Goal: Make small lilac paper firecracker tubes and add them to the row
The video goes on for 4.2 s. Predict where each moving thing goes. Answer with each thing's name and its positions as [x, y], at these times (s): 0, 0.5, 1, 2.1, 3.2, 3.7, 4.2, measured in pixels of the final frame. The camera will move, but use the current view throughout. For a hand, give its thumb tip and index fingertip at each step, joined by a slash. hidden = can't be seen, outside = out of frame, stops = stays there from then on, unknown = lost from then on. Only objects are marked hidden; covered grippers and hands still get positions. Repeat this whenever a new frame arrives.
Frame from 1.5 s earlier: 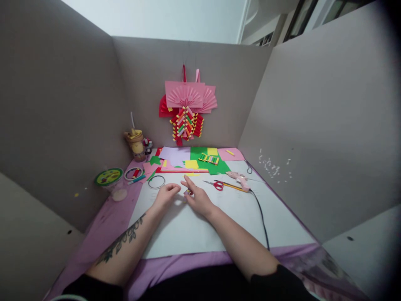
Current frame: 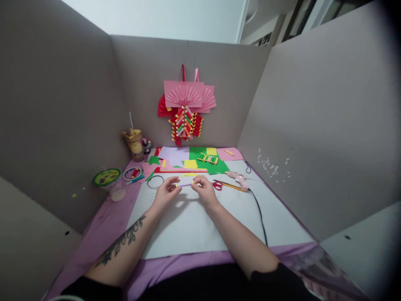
lilac paper tube: [185, 186] [184, 186] [183, 185] [218, 161] [218, 161] [218, 161] hidden
small yellow-orange paper tube: [229, 152] [229, 152] [229, 152] [229, 152] [228, 150] [200, 149] [197, 155]
left hand: [182, 187]/[179, 179] [181, 188]/[179, 183] [180, 184]/[178, 182] [177, 181]/[175, 183] stops
right hand: [192, 185]/[195, 186] [188, 187]/[190, 182] [190, 186]/[189, 182] [219, 161]/[221, 163] [229, 153]/[230, 149] [202, 149]/[202, 149] [200, 152]/[196, 154]

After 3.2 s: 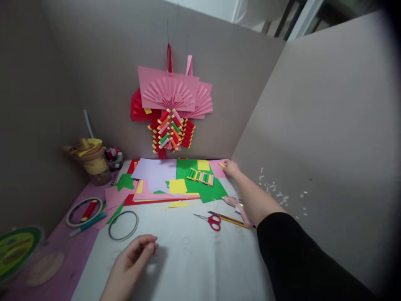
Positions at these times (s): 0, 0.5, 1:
small yellow-orange paper tube: [223, 166] [191, 165] [187, 174]
right hand: [225, 170]/[225, 164] [193, 165]/[192, 164] [190, 169]/[185, 171]

